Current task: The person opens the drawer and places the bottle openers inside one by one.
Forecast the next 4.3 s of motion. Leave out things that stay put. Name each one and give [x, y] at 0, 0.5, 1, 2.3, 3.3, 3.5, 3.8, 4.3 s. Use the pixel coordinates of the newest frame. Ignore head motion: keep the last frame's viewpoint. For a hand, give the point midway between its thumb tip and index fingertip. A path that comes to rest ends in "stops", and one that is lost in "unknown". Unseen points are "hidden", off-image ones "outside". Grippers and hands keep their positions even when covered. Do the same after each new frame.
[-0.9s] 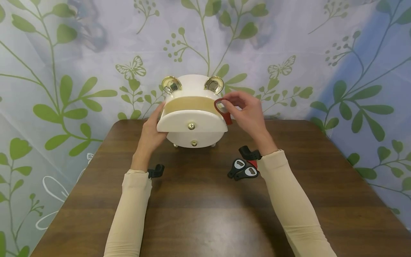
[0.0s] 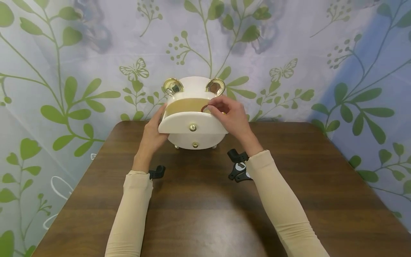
cream arch-topped drawer with gold knob: [193, 124] [193, 124] [193, 124] [193, 124] [194, 123] [192, 121] [192, 118] [192, 114]
left hand: [170, 116] [170, 116] [170, 115] [171, 115] [173, 116] [173, 114] [173, 111] [174, 109]
right hand: [212, 106] [214, 108] [218, 108] [227, 108] [237, 115] [242, 117] [251, 122] [257, 123]

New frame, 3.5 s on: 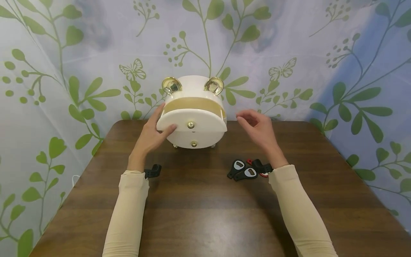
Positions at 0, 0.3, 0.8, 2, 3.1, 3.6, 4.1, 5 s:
cream arch-topped drawer with gold knob: [191, 121] [190, 118] [190, 113] [192, 109] stops
left hand: [171, 115] [171, 112] [172, 110] [170, 109] [168, 108] stops
right hand: [241, 117] [249, 122] [255, 123] [262, 136] [214, 131] [198, 130] [196, 129] [192, 128]

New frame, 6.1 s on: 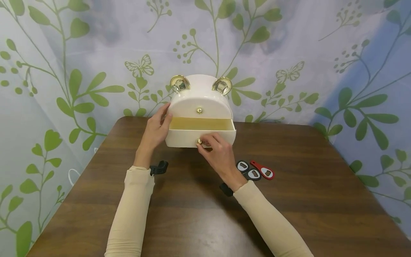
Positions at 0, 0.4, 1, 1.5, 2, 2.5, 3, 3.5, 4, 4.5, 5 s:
red bottle opener: [264, 171] [264, 171] [264, 171] [264, 171] [264, 171] [264, 171] [264, 171] [265, 170] [266, 170] [260, 155] [259, 137]
left hand: [173, 107] [173, 108] [175, 115] [174, 120] stops
right hand: [202, 142] [201, 147] [201, 148] [209, 150] [255, 142] [260, 154] [259, 160] [257, 163] [255, 163] [256, 149] [258, 127]

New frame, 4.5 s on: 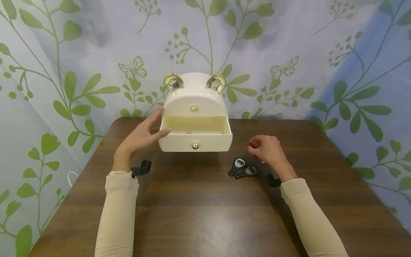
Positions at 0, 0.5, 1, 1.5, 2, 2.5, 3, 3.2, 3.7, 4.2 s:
red bottle opener: [256, 153] [253, 134] [245, 122] [230, 120] [217, 125] hidden hidden hidden hidden hidden
right hand: [252, 146] [253, 124] [250, 111] [236, 110] [220, 119] [216, 122] [217, 123] [217, 125] [206, 138] [198, 148]

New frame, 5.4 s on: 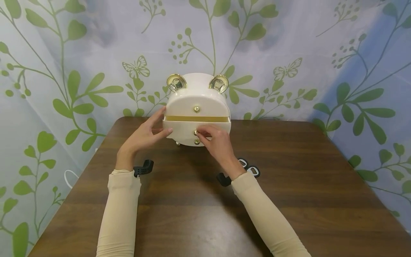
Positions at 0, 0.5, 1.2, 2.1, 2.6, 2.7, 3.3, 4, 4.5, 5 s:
cream round-bottomed drawer with gold knob: [197, 142] [197, 142] [197, 142] [197, 141] [196, 141] [196, 141] [197, 141] [196, 143] [195, 149] [194, 156]
right hand: [199, 133] [199, 128] [201, 128] [199, 141] [199, 142] [199, 142] [198, 142] [197, 145] [196, 154] [195, 163]

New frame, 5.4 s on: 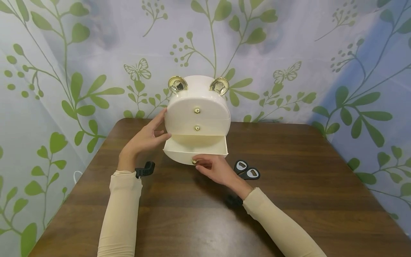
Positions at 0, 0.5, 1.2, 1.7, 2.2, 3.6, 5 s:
right hand: [197, 164] [203, 162] [228, 144] [241, 146] [242, 155] [241, 168] [240, 166]

